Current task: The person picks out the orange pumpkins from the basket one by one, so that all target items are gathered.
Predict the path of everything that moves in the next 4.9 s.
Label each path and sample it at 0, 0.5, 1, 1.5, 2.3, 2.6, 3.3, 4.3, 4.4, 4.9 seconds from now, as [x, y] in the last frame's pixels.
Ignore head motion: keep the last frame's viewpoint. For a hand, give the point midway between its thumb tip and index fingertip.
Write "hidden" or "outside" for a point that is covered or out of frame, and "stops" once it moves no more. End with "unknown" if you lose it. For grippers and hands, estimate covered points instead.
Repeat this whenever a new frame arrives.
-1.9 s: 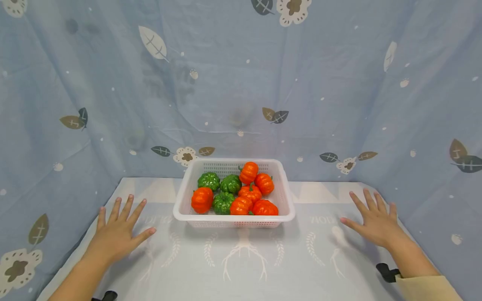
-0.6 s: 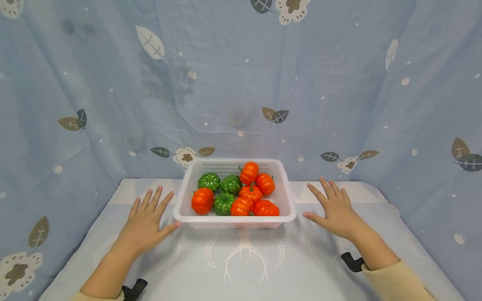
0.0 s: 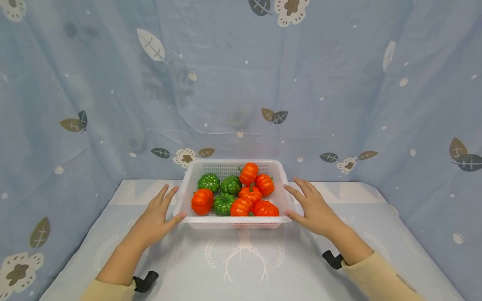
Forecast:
orange pumpkin: [241, 208] [241, 208] [241, 208] [241, 208] [241, 207] [243, 206] [262, 186] [315, 189] [318, 190] [318, 199]
right hand: [282, 200] [265, 196] [251, 195] [242, 198] [235, 205] [237, 201] [261, 181] [315, 182] [317, 184] [316, 191]

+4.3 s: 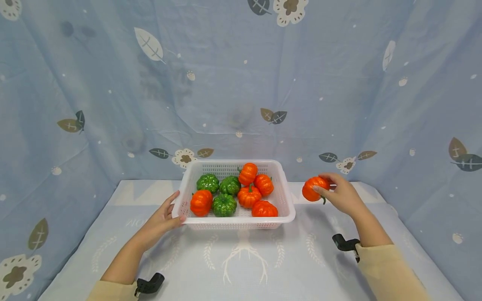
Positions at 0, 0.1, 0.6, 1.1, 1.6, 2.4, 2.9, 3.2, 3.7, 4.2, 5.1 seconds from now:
orange pumpkin: [315, 189] [317, 190] [318, 199] [315, 197] [313, 195] [310, 192] stops
right hand: [314, 183] [316, 184] [316, 191] [311, 192] [311, 195] [311, 190] [309, 190] [311, 190] [311, 190] [312, 185] [275, 196]

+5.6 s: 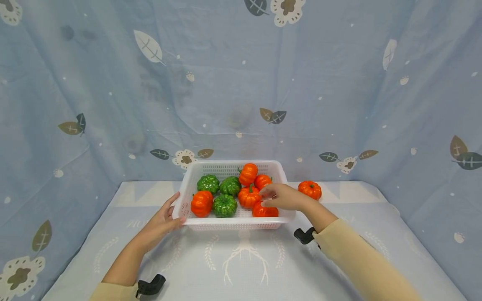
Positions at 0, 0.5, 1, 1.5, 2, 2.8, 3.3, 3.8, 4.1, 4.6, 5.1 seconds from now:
orange pumpkin: [265, 211] [265, 211] [265, 209] [264, 207] [272, 191] [320, 179] [338, 181] [340, 186] [337, 186] [336, 191] [337, 195]
right hand: [258, 201] [254, 207] [254, 209] [254, 203] [267, 184] [321, 173] [341, 174] [340, 179] [338, 181] [337, 187] [341, 192]

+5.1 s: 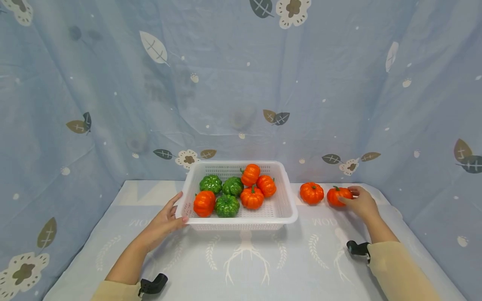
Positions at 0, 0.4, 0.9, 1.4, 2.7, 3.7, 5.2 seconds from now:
right hand: [343, 194] [342, 192] [340, 196] [340, 197] [307, 174] [256, 166] [248, 167]

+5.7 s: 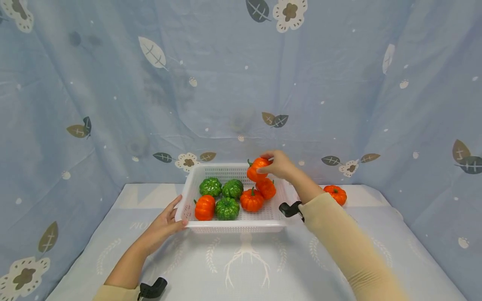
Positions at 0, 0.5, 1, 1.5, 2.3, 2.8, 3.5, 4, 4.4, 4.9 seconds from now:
orange pumpkin: [258, 170] [283, 167] [316, 171] [346, 175] [362, 190] [360, 197] stops
right hand: [257, 164] [285, 162] [319, 166] [352, 170] [369, 189] [368, 195] [367, 198] [366, 197] [367, 195] [360, 186]

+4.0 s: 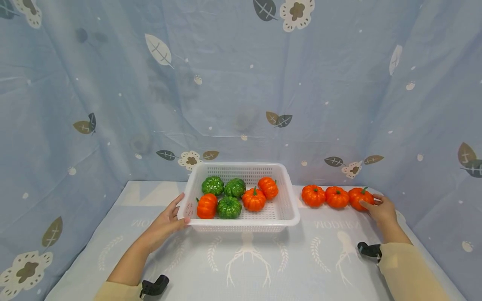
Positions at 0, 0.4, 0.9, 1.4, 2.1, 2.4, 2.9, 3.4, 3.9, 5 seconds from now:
orange pumpkin: [267, 188] [267, 188] [267, 188] [267, 188] [267, 188] [267, 188] [267, 188] [267, 188] [268, 189] [283, 175]
right hand: [369, 198] [370, 197] [363, 188] [335, 178] [286, 173] [273, 171] [262, 175] [261, 178] [261, 182] [278, 167]

